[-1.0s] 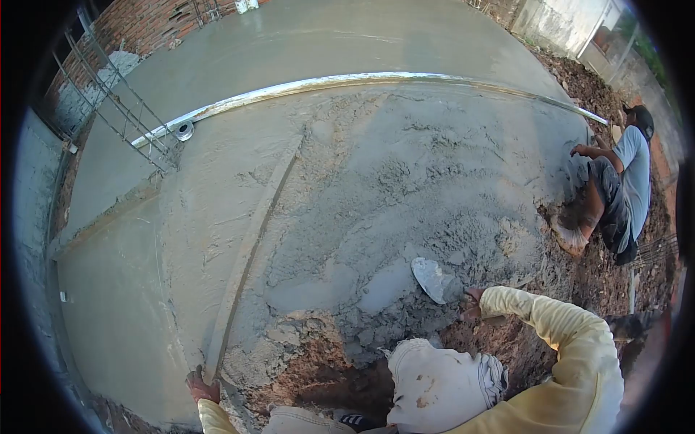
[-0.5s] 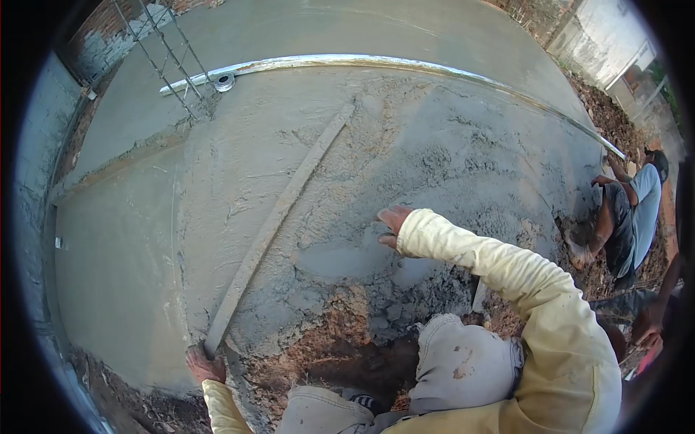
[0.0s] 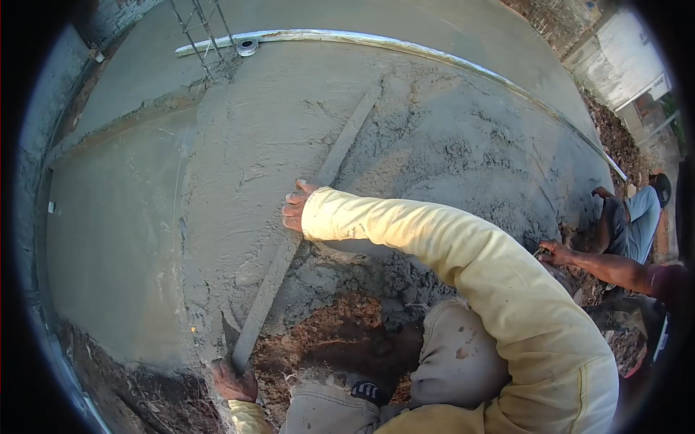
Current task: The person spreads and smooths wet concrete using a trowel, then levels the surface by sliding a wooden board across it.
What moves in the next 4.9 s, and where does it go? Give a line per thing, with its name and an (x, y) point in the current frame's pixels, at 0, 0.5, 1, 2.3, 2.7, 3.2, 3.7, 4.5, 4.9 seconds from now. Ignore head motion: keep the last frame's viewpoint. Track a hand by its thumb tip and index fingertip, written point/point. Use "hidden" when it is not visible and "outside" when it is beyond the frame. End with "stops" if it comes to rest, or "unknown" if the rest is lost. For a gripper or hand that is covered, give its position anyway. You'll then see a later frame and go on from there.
long wooden screed board: (302, 220) (394, 290) (344, 248) (204, 235) (244, 208) (251, 207) (232, 232) (205, 236) (257, 203)
left hand: (245, 370)/(227, 357) (261, 367)/(249, 348) (253, 351)/(239, 332) (256, 363)/(238, 360) (298, 327)/(277, 325) (311, 348)/(292, 339) (288, 378)/(267, 370) (217, 369)/(202, 358) (250, 335)/(232, 322)
right hand: (304, 231)/(289, 220) (401, 301)/(389, 283) (355, 256)/(344, 237) (215, 237)/(201, 232) (250, 192)/(234, 190) (263, 212)/(246, 209) (234, 266)/(220, 251) (210, 261)/(197, 246) (266, 207)/(251, 189)

